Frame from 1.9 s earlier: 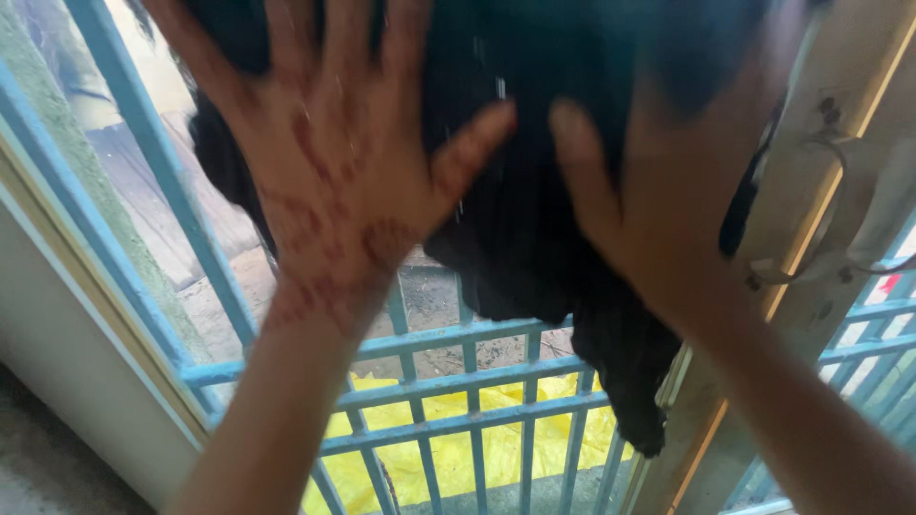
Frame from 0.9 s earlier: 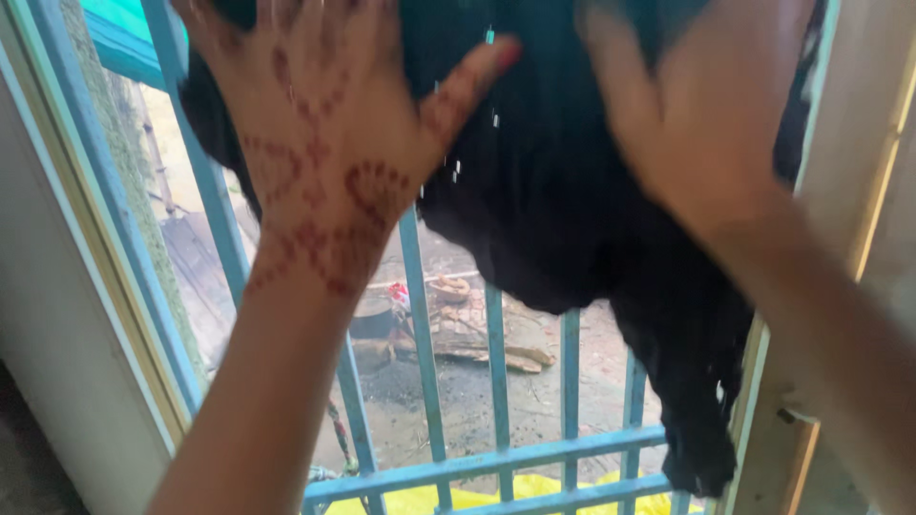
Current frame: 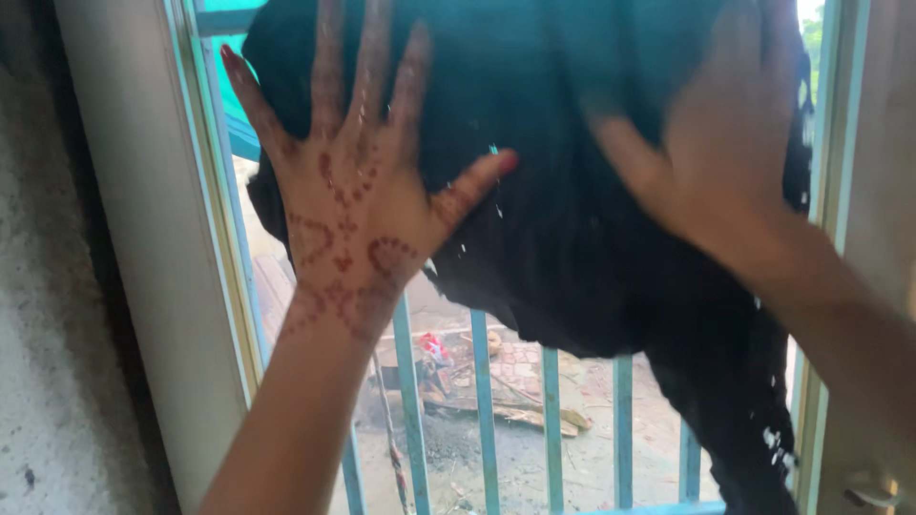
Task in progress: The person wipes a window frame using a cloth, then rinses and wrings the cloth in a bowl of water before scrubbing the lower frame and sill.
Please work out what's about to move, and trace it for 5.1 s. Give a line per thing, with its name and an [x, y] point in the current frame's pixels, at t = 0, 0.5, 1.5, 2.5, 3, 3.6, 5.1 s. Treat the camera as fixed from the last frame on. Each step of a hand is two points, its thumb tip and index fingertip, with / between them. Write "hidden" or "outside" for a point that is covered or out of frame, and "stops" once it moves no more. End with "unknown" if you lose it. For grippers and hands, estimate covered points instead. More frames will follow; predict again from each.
dark cloth: [551, 164] [537, 291] [489, 186] outside outside outside [252, 307]
left hand: [524, 163]/[419, 30] [505, 320]/[411, 241] [429, 196]/[309, 91] outside outside outside [218, 365]/[127, 270]
right hand: [596, 126]/[686, 49] [593, 305]/[644, 192] [521, 142]/[575, 30] outside outside outside [256, 297]/[256, 216]

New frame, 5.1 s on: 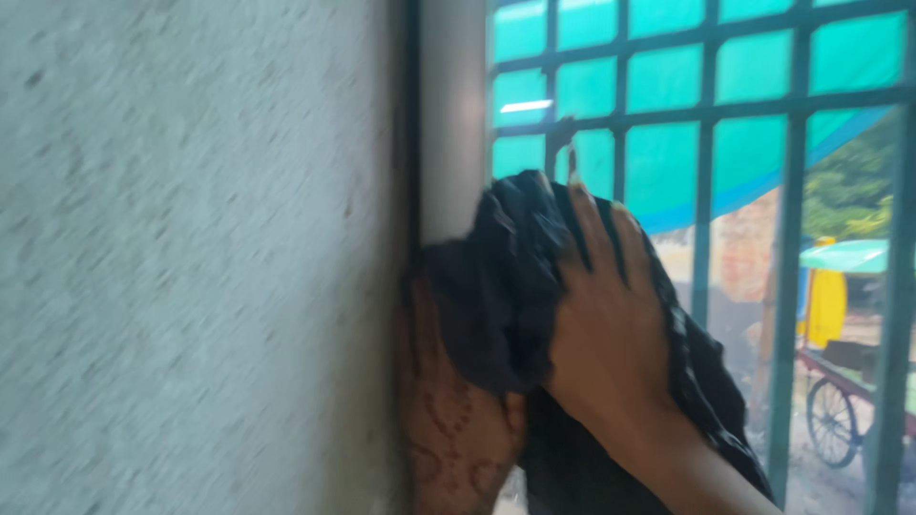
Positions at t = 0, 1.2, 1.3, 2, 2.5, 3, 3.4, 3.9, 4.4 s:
dark cloth: [551, 336] outside outside outside outside outside outside outside outside
left hand: [522, 380]/[482, 293] [499, 508]/[440, 438] outside/[439, 473] outside outside outside outside outside outside

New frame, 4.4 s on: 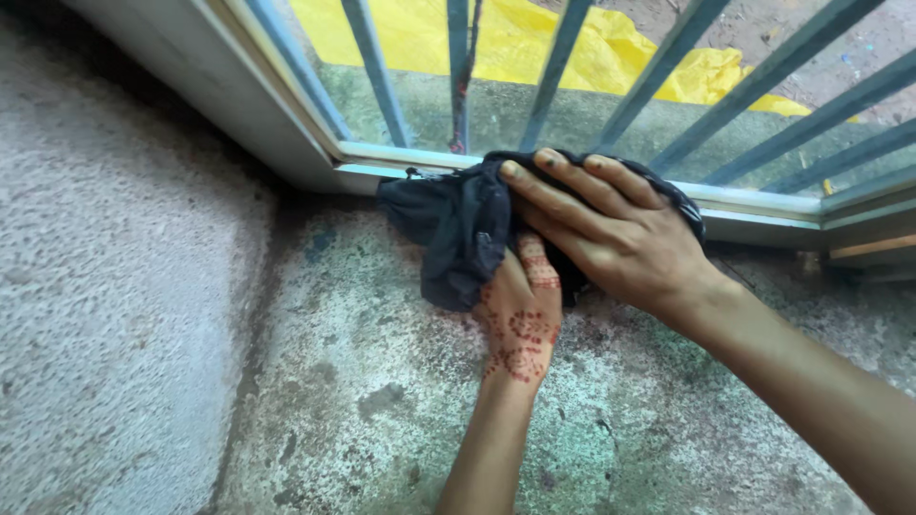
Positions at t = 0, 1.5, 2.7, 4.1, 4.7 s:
dark cloth: [508, 222] [601, 261] hidden outside outside
left hand: [528, 229]/[488, 192] [547, 306]/[523, 242] unknown
right hand: [550, 229]/[511, 206] [609, 308]/[598, 291] unknown

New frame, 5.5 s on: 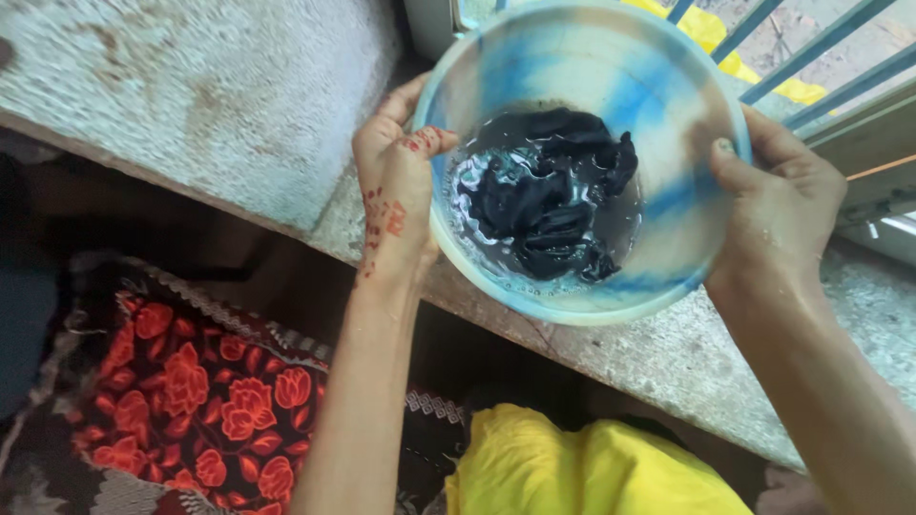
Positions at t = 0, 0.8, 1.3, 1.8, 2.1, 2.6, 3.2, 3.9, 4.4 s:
dark cloth: [547, 193] [570, 172] [574, 198] [687, 76] [711, 30] [583, 63] [585, 88] [612, 113] [628, 114]
left hand: [447, 138]/[448, 78] [505, 139]/[514, 105] [588, 115]/[522, 38] [633, 237]/[592, 87] [572, 139]/[566, 92] [575, 66]/outside [526, 17]/outside [535, 12]/[559, 11] [663, 34]/outside
right hand: [716, 146]/[720, 107] [521, 282]/[510, 253] [580, 170]/[570, 153] outside outside [692, 54]/[631, 94] [641, 50]/[594, 67] [665, 31]/[601, 51] [698, 14]/[575, 80]

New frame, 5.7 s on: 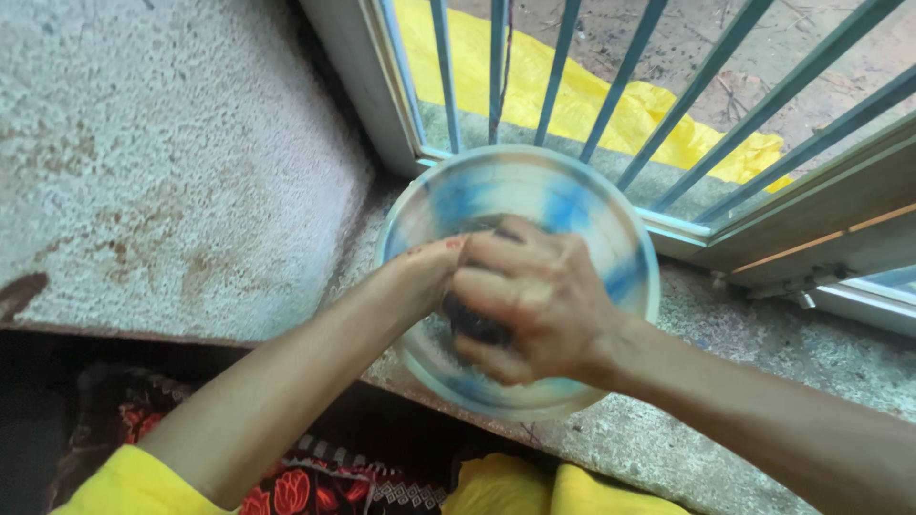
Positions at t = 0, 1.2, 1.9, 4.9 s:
right hand: [464, 334]/[478, 297] outside unknown

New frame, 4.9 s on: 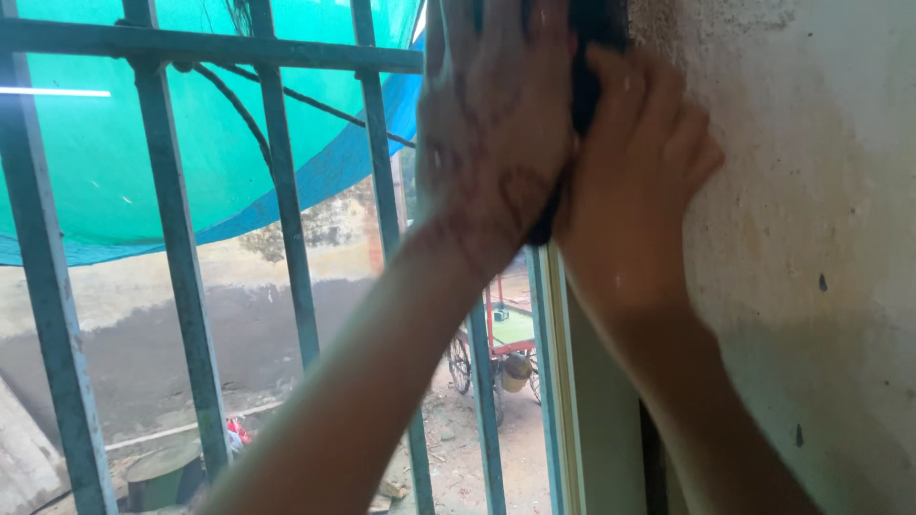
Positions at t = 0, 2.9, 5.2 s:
dark cloth: [584, 86] outside [632, 489]
right hand: [570, 151]/[608, 63] outside [613, 481]/[627, 442]

